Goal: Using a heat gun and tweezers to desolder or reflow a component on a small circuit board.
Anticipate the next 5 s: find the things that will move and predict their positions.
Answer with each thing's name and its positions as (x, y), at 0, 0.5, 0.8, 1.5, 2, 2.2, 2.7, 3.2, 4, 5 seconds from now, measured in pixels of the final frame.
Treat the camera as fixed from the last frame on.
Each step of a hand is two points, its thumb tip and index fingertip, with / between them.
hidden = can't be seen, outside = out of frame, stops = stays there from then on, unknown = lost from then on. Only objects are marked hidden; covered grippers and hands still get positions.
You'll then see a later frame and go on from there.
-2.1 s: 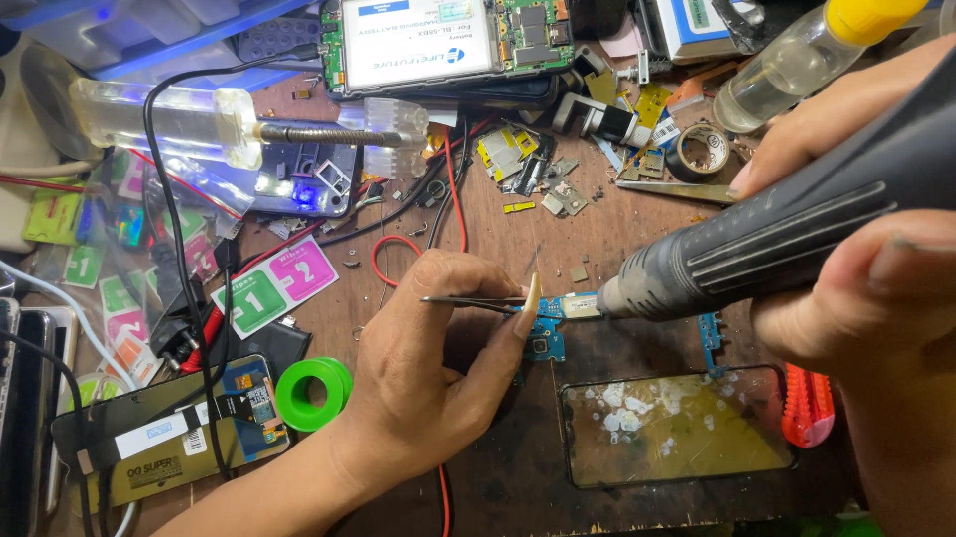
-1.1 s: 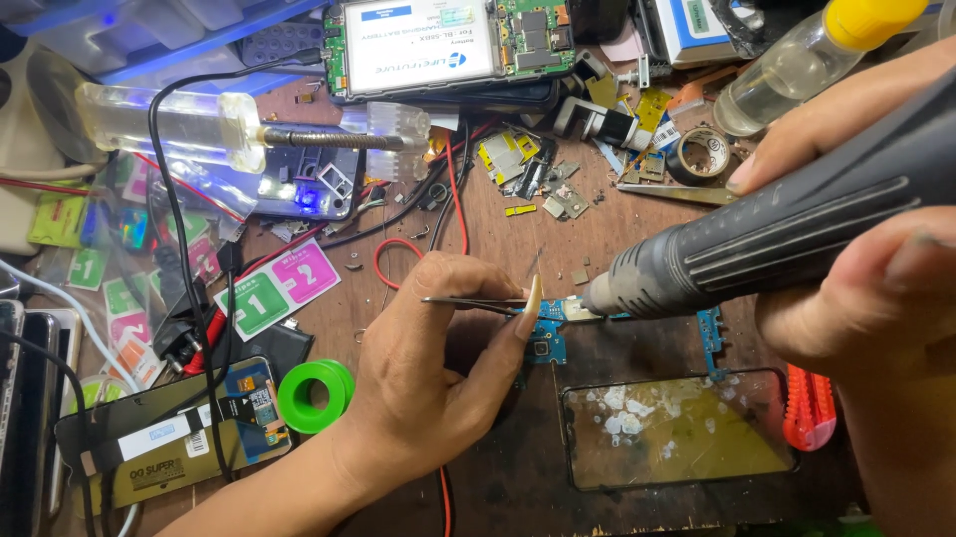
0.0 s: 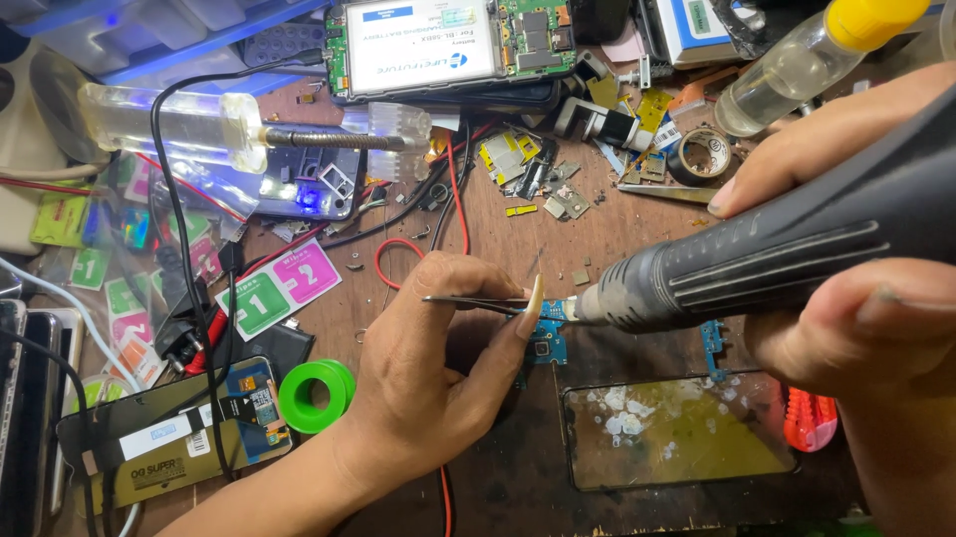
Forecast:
black heat gun: (784, 246) (784, 247) (790, 243) (793, 238) (790, 240) (787, 235) (794, 228) (794, 233) (775, 241) (773, 244)
right hand: (867, 286)/(794, 237) (850, 280)/(798, 250) (889, 293)/(788, 237) (789, 305)/(842, 260) (853, 288)/(827, 255) (858, 257)/(804, 237) (854, 247)/(809, 228) (885, 264)/(803, 225) (831, 272)/(787, 246) (869, 274)/(767, 243)

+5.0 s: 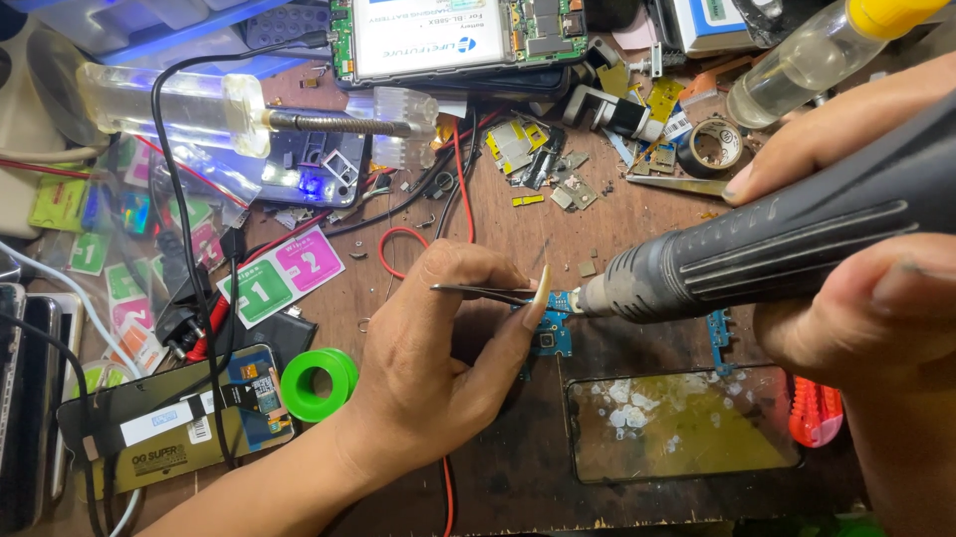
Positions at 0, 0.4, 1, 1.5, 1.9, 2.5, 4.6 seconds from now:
black heat gun: (792, 236) (808, 217) (797, 225) (805, 218) (790, 228) (802, 222) hidden
right hand: (896, 266)/(783, 236) (937, 221)/(781, 191) (780, 232)/(908, 222) (921, 220)/(775, 190) (909, 214)/(771, 191) (910, 224)/(764, 191) unknown

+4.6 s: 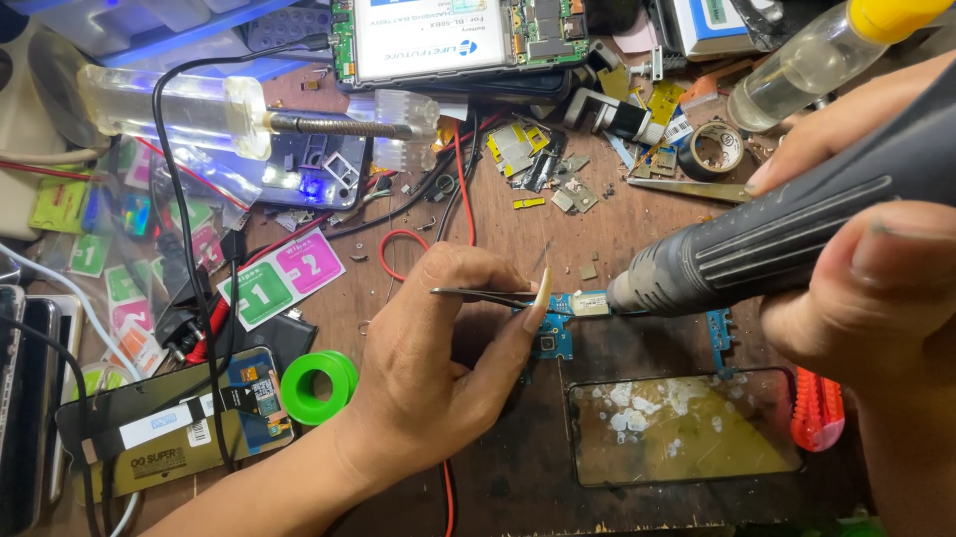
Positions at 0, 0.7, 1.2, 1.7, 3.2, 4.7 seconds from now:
black heat gun: hidden hidden (808, 217) (799, 222) (802, 229) (789, 236)

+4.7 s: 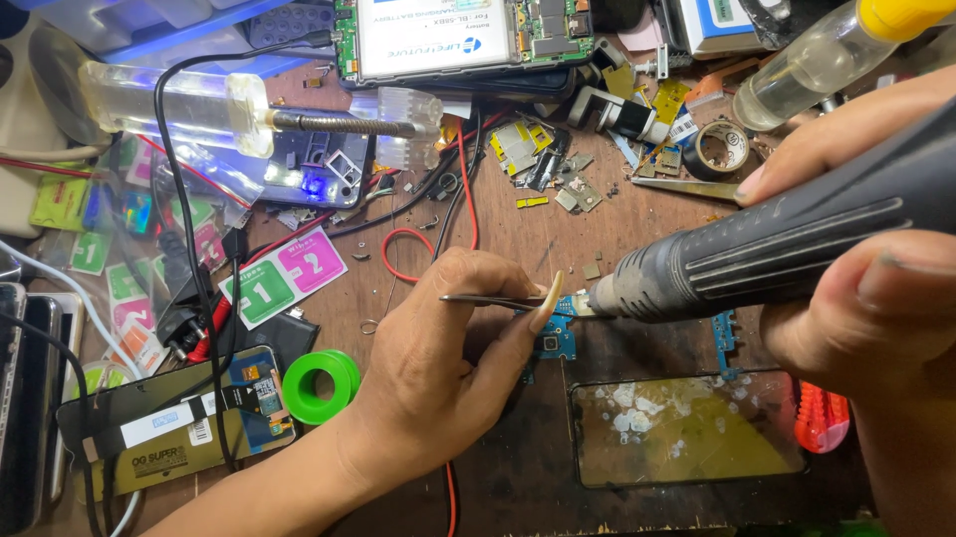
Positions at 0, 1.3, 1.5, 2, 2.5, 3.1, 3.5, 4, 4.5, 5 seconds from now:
black heat gun: (793, 236) (791, 249) (804, 238) (792, 246) (782, 257) (804, 246) (803, 240) (798, 252) (799, 260) (784, 255)
dark metal tweezers: (505, 301) (503, 305) (497, 301) (482, 292) (482, 289) (484, 290) (487, 292) stops
left hand: (532, 316)/(516, 290) (534, 316)/(517, 290) (529, 314)/(512, 284) (519, 305)/(497, 287) (518, 305)/(495, 287) (520, 305)/(496, 287) (523, 307)/(502, 289) (518, 310)/(502, 288) (520, 311)/(502, 298) (520, 313)/(501, 300)
right hand: (869, 267)/(866, 265) (895, 287)/(820, 248) (901, 236)/(781, 208) (904, 254)/(774, 222) (899, 300)/(809, 242) (908, 261)/(795, 237) (883, 266)/(848, 245) (903, 280)/(858, 248) (955, 251)/(813, 212) (893, 243)/(813, 207)

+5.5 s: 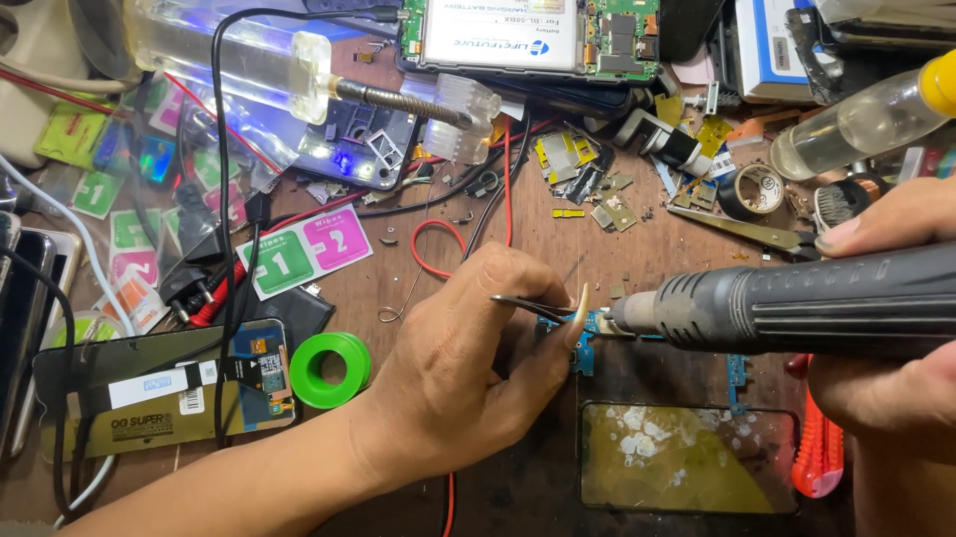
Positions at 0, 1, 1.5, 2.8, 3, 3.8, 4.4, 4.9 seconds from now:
black heat gun: (810, 307) (818, 304) (817, 298) (813, 302) (815, 300) (829, 294) (819, 304) (819, 301)
right hand: outside/(858, 262) outside/(849, 254) (910, 260)/(872, 246) outside/(844, 251) outside/(845, 249) outside/(862, 247) outside/(836, 254) outside/(836, 249)

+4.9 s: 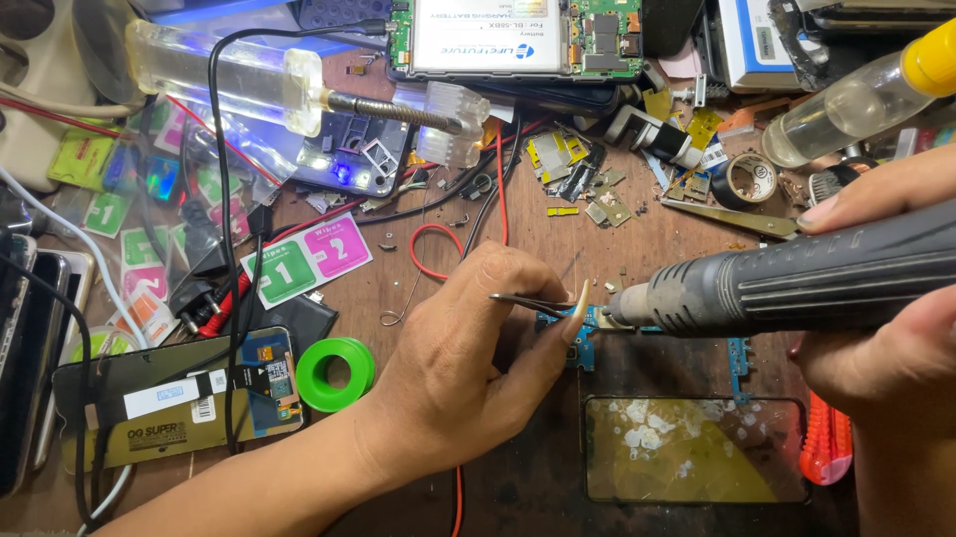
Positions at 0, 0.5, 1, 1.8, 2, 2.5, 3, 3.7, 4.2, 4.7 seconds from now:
right hand: outside/(825, 232) outside/(849, 223) outside/(827, 241) outside/(851, 225) outside/(855, 223) outside/(821, 237) outside/(854, 224) outside/(841, 225) outside/(836, 235) outside/(837, 227)

